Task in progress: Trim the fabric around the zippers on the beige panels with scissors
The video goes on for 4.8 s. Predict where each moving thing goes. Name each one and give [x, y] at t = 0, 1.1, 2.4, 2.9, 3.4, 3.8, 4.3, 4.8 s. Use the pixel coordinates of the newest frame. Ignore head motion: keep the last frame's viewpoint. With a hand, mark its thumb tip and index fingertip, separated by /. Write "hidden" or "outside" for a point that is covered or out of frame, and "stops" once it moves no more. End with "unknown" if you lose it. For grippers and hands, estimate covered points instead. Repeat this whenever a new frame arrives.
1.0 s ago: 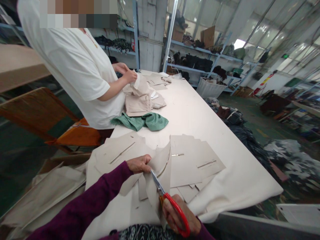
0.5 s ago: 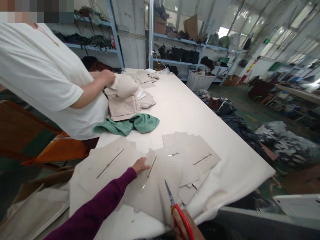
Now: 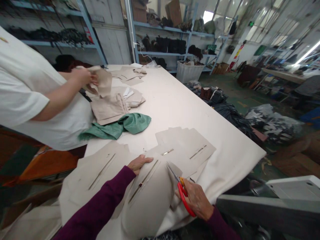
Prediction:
red and yellow scissors: [182, 188] [181, 188] [186, 195] [191, 203] [190, 204] [187, 206] [192, 221] [192, 230]
beige zippered fabric panel: [147, 193] [144, 208] [148, 222] [146, 229] [140, 239] outside outside outside
left hand: [155, 160]/[154, 159] [152, 171]/[152, 171] [154, 179]/[149, 184] [152, 181]/[146, 183] [146, 190]/[143, 192] [141, 194]/[143, 195] [148, 207]/[149, 213] [147, 219]/[148, 224]
right hand: [178, 190]/[180, 189] [177, 196]/[186, 188] [184, 206]/[191, 192] [190, 215]/[198, 202] [190, 216]/[201, 204] [184, 224]/[193, 205] [190, 234]/[200, 218] outside/[201, 229]

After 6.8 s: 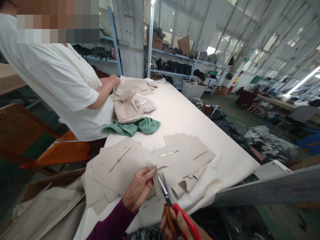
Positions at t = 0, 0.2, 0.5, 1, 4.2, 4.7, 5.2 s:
red and yellow scissors: hidden [171, 201] [167, 198] hidden hidden hidden [187, 172]
beige zippered fabric panel: [159, 177] [161, 179] [161, 179] [162, 179] [141, 157] [127, 158] [119, 157]
left hand: [158, 170]/[159, 169] [160, 172]/[162, 169] [161, 174]/[162, 172] [163, 175]/[163, 172] [122, 153]/[117, 150] [103, 152]/[103, 152] [147, 147]/[147, 145]

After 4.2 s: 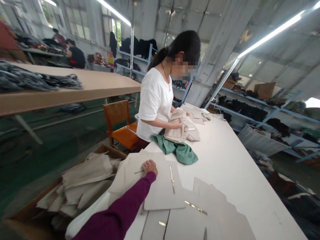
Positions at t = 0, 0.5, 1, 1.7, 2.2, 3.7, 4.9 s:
beige zippered fabric panel: [164, 183] [154, 174] [148, 167] stops
beige zippered fabric panel: [190, 219] [190, 219] [190, 219] [205, 230] [205, 220] outside [197, 235]
left hand: [153, 167]/[151, 161] [143, 157]/[143, 156] [175, 179]/[175, 175] [206, 202]/[203, 200] [190, 206]/[189, 199] outside outside

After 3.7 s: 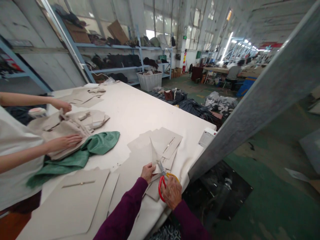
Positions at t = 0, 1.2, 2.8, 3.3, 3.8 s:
red and yellow scissors: [165, 177] hidden [168, 195] [185, 210] [175, 203]
beige zippered fabric panel: [155, 157] [146, 168] [162, 158] [165, 169] [164, 171]
left hand: [158, 167]/[158, 164] [163, 168]/[164, 169] [150, 164]/[151, 163] [148, 176]/[152, 176] [144, 178]/[145, 180]

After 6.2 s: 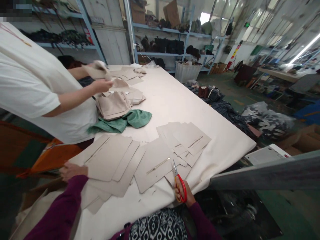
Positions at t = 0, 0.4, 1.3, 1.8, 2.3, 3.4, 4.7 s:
red and yellow scissors: [179, 181] [180, 180] [190, 187] [194, 172] [185, 170] [185, 166] [189, 168]
beige zippered fabric panel: [102, 157] [108, 154] stops
beige zippered fabric panel: [154, 167] [154, 167] [164, 162] [169, 177] [158, 170] [163, 188] [164, 186]
left hand: [88, 162]/[78, 157] [127, 162]/[125, 158] [163, 162]/[167, 161] [165, 168]/[167, 162] [161, 152]/[160, 150] [162, 158]/[166, 157] [163, 156]/[167, 158]
right hand: [177, 175]/[175, 186] [179, 176]/[177, 186] [187, 180]/[185, 190] [191, 168]/[187, 173] [179, 175]/[184, 171] [181, 174]/[187, 166] [186, 173]/[191, 167]

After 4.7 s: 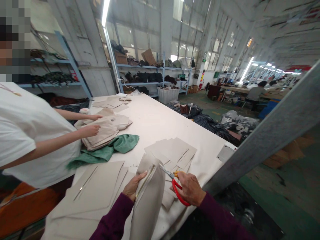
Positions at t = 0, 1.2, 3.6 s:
red and yellow scissors: [174, 179] [175, 180] [178, 220]
beige zippered fabric panel: [149, 197] [153, 201] [162, 184]
left hand: [149, 173]/[154, 174] [155, 175]/[157, 171] [164, 188]/[166, 184]
right hand: [172, 184]/[177, 177] [171, 187]/[177, 181] [176, 222]/[180, 224]

